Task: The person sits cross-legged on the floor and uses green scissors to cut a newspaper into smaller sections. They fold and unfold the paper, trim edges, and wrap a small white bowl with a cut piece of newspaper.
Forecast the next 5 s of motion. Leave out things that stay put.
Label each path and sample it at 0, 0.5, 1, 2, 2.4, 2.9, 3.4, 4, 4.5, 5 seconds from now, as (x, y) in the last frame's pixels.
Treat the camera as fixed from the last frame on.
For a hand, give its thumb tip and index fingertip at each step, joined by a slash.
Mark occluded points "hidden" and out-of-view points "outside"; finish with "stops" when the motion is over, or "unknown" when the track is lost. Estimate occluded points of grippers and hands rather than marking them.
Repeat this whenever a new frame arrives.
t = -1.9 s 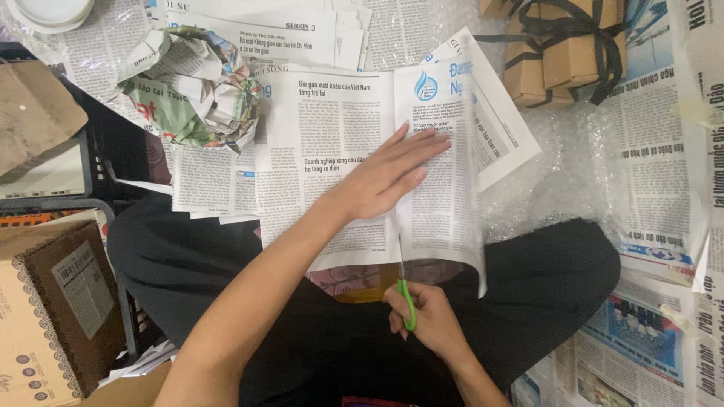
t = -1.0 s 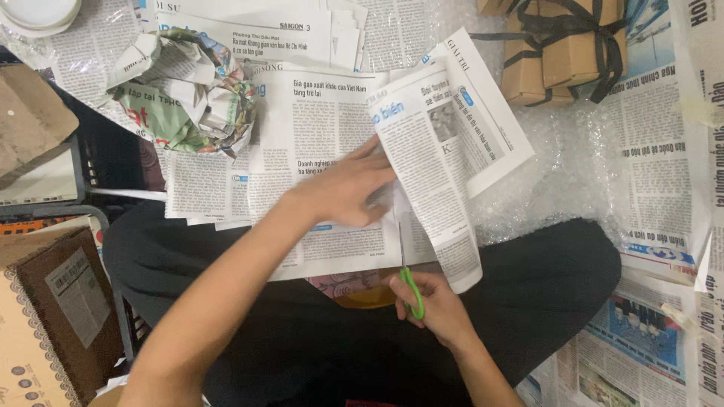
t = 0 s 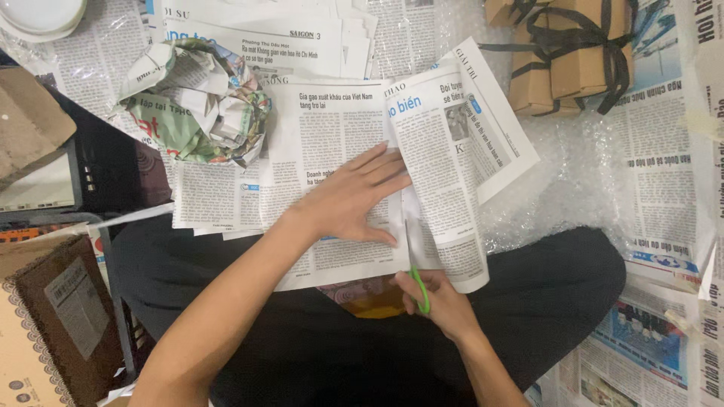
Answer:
green-handled scissors: (414, 269) (415, 264) (421, 263) (435, 228) (416, 243) (429, 260) (425, 243) (405, 230) (398, 228) (397, 221)
newspaper page with blue 'Đánh thức Ngọc Linh' headline: (439, 179) (435, 178) (465, 153) (482, 155) (467, 156) (485, 172) (468, 146) (451, 120) (448, 118) (453, 127)
left hand: (394, 248)/(416, 170) (400, 250)/(416, 166) (441, 187)/(489, 166) (352, 249)/(367, 258) (341, 251)/(354, 253) (342, 251)/(352, 253) (348, 252)/(371, 247) (355, 262)/(373, 256) (354, 265)/(365, 254) (356, 267)/(365, 255)
right hand: (400, 275)/(396, 294) (394, 268)/(404, 286) (404, 280)/(423, 308) (430, 235)/(422, 262) (411, 241)/(406, 280) (428, 256)/(429, 299) (426, 242)/(411, 275) (392, 236)/(394, 263) (381, 244)/(381, 244) (383, 238)/(388, 245)

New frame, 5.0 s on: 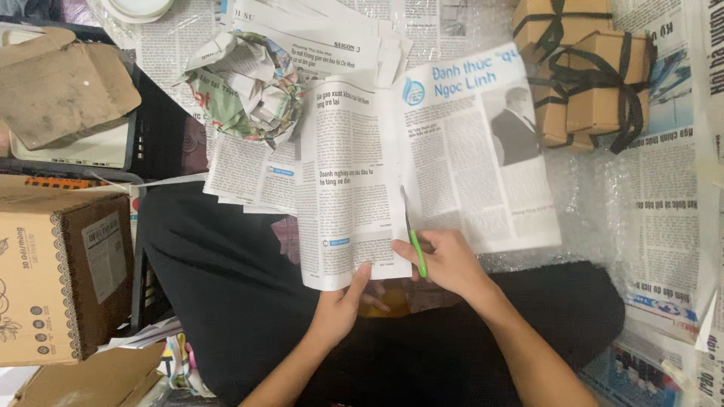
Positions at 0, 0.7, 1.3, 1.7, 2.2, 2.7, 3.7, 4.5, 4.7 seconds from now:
green-handled scissors: (412, 233) (414, 220) (413, 209) (411, 203) (409, 197) (410, 187) (411, 173) (416, 172) (421, 170)
newspaper page with black 'Giá gạo' headline: (351, 183) (350, 187) (355, 194) (350, 201) (348, 203) (352, 209) (349, 223) (359, 234) (359, 229)
newspaper page with blue 'Đánh thức Ngọc Linh' headline: (477, 153) (479, 164) (476, 176) (471, 175) (478, 184) (482, 191) (475, 189) (486, 182) (486, 178)
left hand: (367, 269)/(377, 261) (372, 272)/(382, 270) (372, 280)/(384, 276) (372, 282)/(384, 284) (371, 285)/(382, 282) (372, 293)/(384, 288) (378, 298)/(386, 296) (381, 308)/(389, 311) (380, 307)/(388, 307)
right hand: (396, 246)/(400, 255) (395, 231)/(402, 233) (393, 222)/(404, 231) (390, 214)/(401, 223) (390, 207)/(402, 222) (391, 197)/(402, 209) (390, 181)/(402, 197) (392, 172)/(408, 195) (398, 167)/(416, 189)

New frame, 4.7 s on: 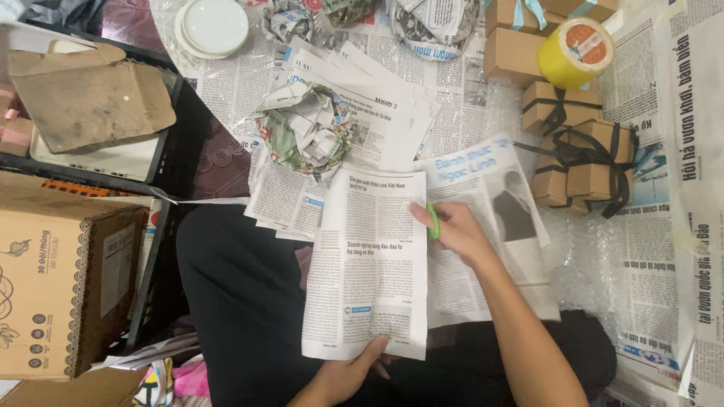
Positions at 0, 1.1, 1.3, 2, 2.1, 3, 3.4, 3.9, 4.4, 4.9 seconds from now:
green-handled scissors: (431, 213) (452, 194) (465, 193) (432, 185) (430, 184) (503, 206) (539, 210) (556, 202) (570, 202) (568, 241)
newspaper page with black 'Giá gạo' headline: (369, 262) (455, 230) (443, 225) (399, 192) (397, 185) (376, 181) (468, 201) stops
newspaper page with blue 'Đánh thức Ngọc Linh' headline: (489, 226) (420, 129) (412, 123) (424, 98) (426, 99) (434, 109) stops
folded newspaper sheet with 'Giải trí' and 'Bước chuyển' headings: (511, 226) (511, 226) (511, 226) (511, 226) (511, 226) (511, 226) (537, 244) (550, 238) (573, 247) (608, 240)
bowl wrapped in crumpled green-printed newspaper: (303, 128) (303, 128) (303, 128) (285, 113) (288, 100) (300, 124) stops
left hand: (383, 339)/(389, 340) (368, 283)/(362, 270) (367, 285)/(367, 277) (282, 141)/(279, 125) (278, 137)/(277, 121) (346, 216)/(301, 182) (414, 253)/(410, 217) (435, 283)/(442, 259) (442, 266)/(452, 252) (445, 243)/(441, 243)
right hand: (411, 208)/(423, 230) (435, 210)/(458, 168) (443, 207)/(468, 180) (414, 188)/(433, 174) (410, 185)/(428, 171) (482, 217)/(517, 197) (512, 214)/(534, 204) (522, 206)/(543, 200) (534, 205)/(561, 197) (527, 215)/(574, 215)

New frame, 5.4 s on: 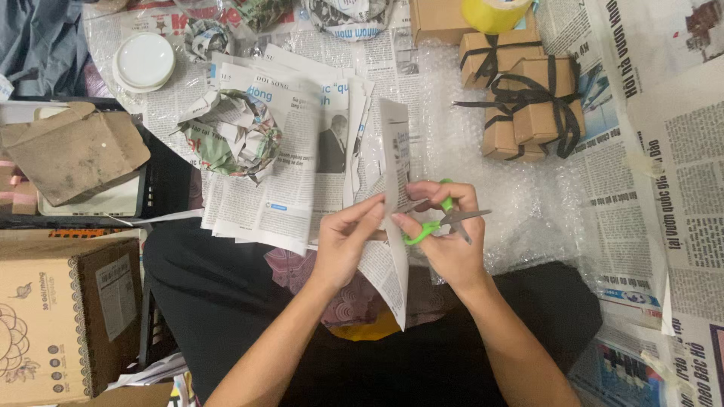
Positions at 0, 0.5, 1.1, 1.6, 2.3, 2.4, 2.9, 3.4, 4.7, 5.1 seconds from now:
green-handled scissors: (445, 222) (454, 211) (416, 253) (459, 195) (492, 189) (498, 189) (510, 224) (488, 249) (366, 310) (375, 306)
folded newspaper sheet with 'Giải trí' and 'Bước chuyển' headings: (394, 209) (395, 210) (377, 231) (377, 231) (367, 189) (368, 194) (385, 169) (363, 132) (316, 164) (313, 166)
left hand: (376, 212)/(387, 198) (400, 226)/(399, 198) (376, 200)/(373, 178) (368, 229)/(369, 223) (294, 188)/(279, 169) (288, 188)/(259, 165) (319, 227)/(317, 207) (346, 221)/(352, 184) (282, 235)/(289, 229) (286, 250)/(297, 233)
right hand: (399, 220)/(432, 198) (412, 216)/(435, 200) (383, 250)/(404, 238) (429, 196)/(434, 171) (449, 200)/(484, 177) (455, 192)/(490, 178) (470, 184)/(511, 190) (469, 259)/(455, 228) (386, 321)/(333, 315) (381, 314)/(347, 311)

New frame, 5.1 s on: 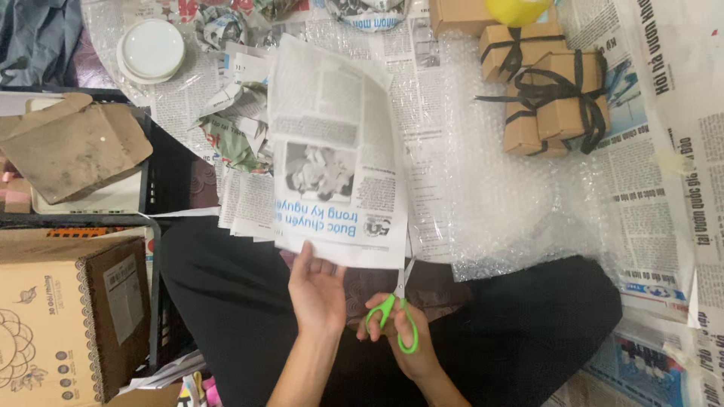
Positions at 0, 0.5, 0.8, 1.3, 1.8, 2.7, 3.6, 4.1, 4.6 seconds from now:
green-handled scissors: (397, 300) (410, 307) (421, 309) (430, 313) (431, 314) (425, 318) (418, 315) stops
folded newspaper sheet with 'Giải trí' and 'Bước chuyển' headings: (339, 158) (346, 175) (352, 187) (357, 197) (355, 204) (358, 209) (364, 209) (364, 207) (370, 210)
left hand: (306, 245)/(314, 228) (365, 259)/(358, 245) (386, 266)/(373, 250) (396, 273)/(397, 262) (417, 282)/(420, 277) (414, 291)/(414, 281) (403, 287)/(410, 282) (400, 293)/(405, 284) (399, 302)/(406, 296)
right hand: (406, 307)/(368, 305) (403, 310)/(382, 313) (423, 311)/(394, 324) (436, 312)/(406, 330) (434, 313)/(407, 331) (414, 323)/(406, 342) (405, 325)/(399, 333) (402, 328)/(399, 328) (401, 329)/(401, 326)

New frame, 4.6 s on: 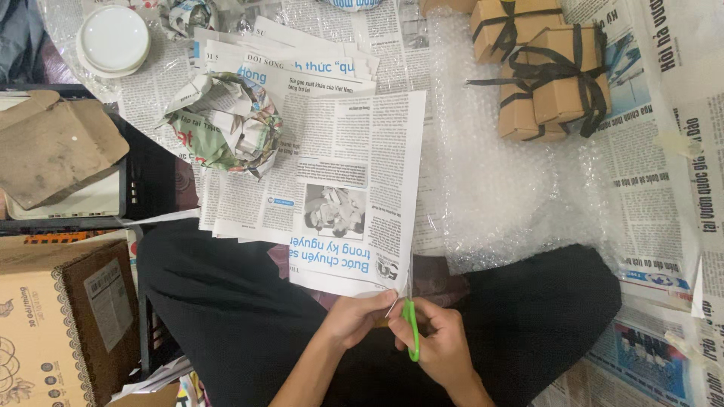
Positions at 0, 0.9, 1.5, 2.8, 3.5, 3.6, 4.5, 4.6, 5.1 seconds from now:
green-handled scissors: (409, 304) (412, 298) (413, 292) (426, 265) (443, 247) (442, 245) (457, 212) (460, 206) (490, 170)
folded newspaper sheet with 'Giải trí' and 'Bước chuyển' headings: (356, 198) (358, 199) (362, 201) (371, 205) (383, 208) (382, 206) (383, 209) (385, 211) (392, 218)
left hand: (390, 292)/(397, 285) (393, 299)/(403, 292) (387, 302)/(397, 286) (392, 309)/(402, 286) (395, 309)/(401, 285) stops
right hand: (392, 320)/(391, 317) (395, 316)/(394, 308) (392, 311)/(396, 302) (407, 279)/(405, 278) (421, 260)/(416, 263) (422, 259)/(417, 258) (434, 228)/(431, 232) (436, 221)/(433, 224) (463, 184)/(459, 177)

